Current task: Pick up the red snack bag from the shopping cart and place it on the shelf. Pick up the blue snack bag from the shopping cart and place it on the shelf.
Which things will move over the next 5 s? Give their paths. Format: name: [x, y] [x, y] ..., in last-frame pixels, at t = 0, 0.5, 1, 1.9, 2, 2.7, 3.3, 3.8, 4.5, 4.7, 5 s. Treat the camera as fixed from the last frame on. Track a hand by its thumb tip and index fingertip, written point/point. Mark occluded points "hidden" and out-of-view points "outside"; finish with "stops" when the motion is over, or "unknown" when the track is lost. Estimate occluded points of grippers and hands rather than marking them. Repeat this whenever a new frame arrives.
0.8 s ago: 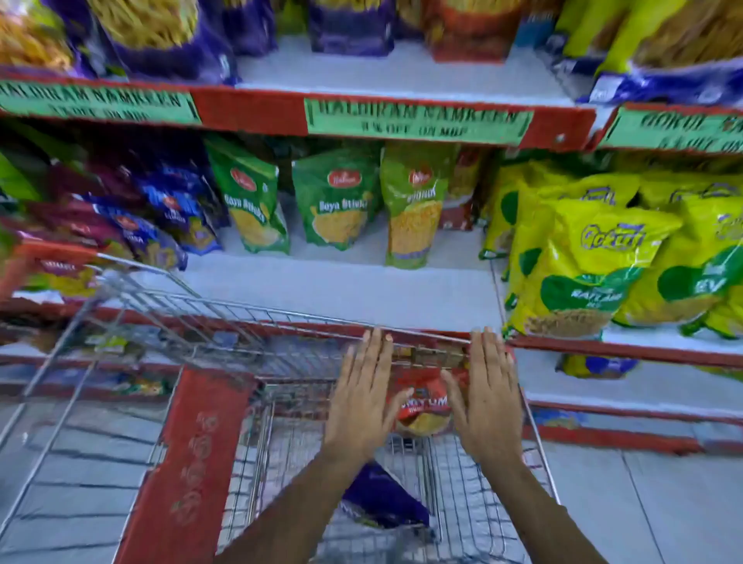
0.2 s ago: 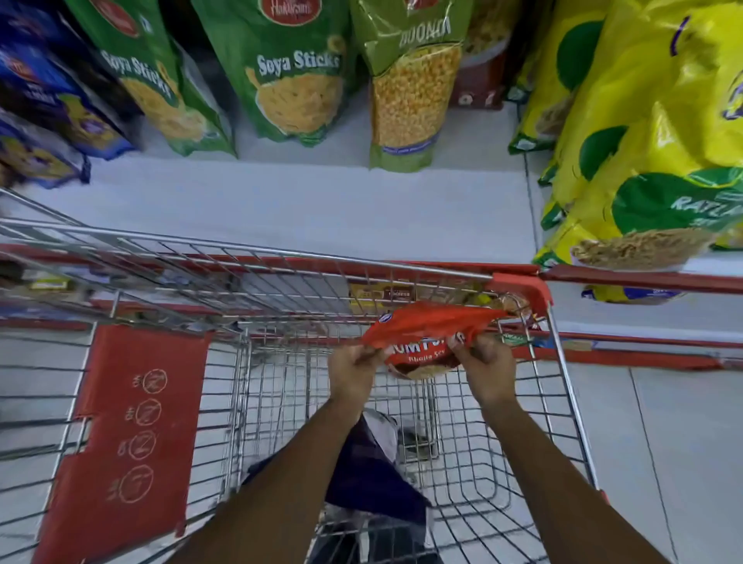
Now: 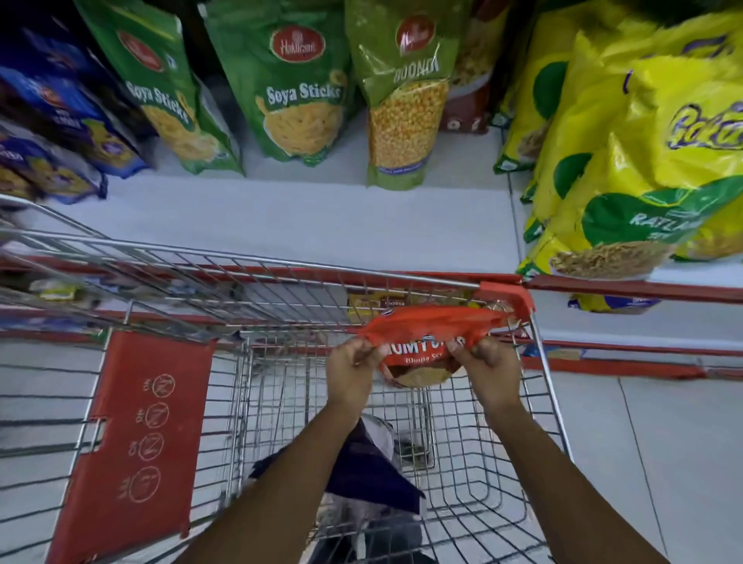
red Numyums snack bag: [420, 345] [601, 129] hidden hidden hidden hidden hidden hidden hidden hidden hidden
blue Numyums snack bag: [362, 470] [362, 470] [362, 470] [362, 470] [362, 470] [362, 470] [362, 470] [354, 421] [340, 342] [276, 197] hidden
left hand: [387, 349]/[385, 356] [401, 116]/[411, 133] unknown
right hand: [450, 345]/[472, 367] [626, 146]/[651, 149] unknown

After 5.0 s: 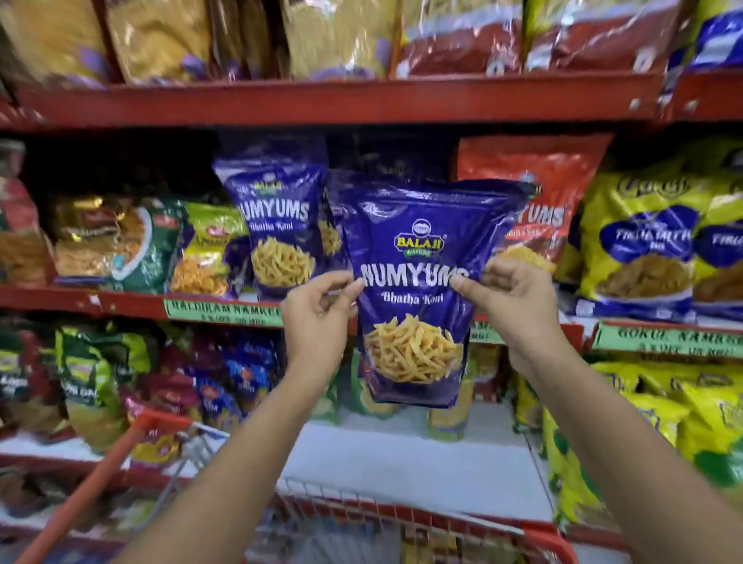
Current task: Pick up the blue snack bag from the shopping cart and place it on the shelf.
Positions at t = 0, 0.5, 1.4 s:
blue Numyums snack bag: [416, 291] [397, 225] [396, 231]
left hand: [358, 280]/[356, 273] [356, 218]/[355, 216] [374, 238]/[372, 241]
right hand: [449, 277]/[462, 278] [424, 205]/[428, 217] [412, 253]/[417, 252]

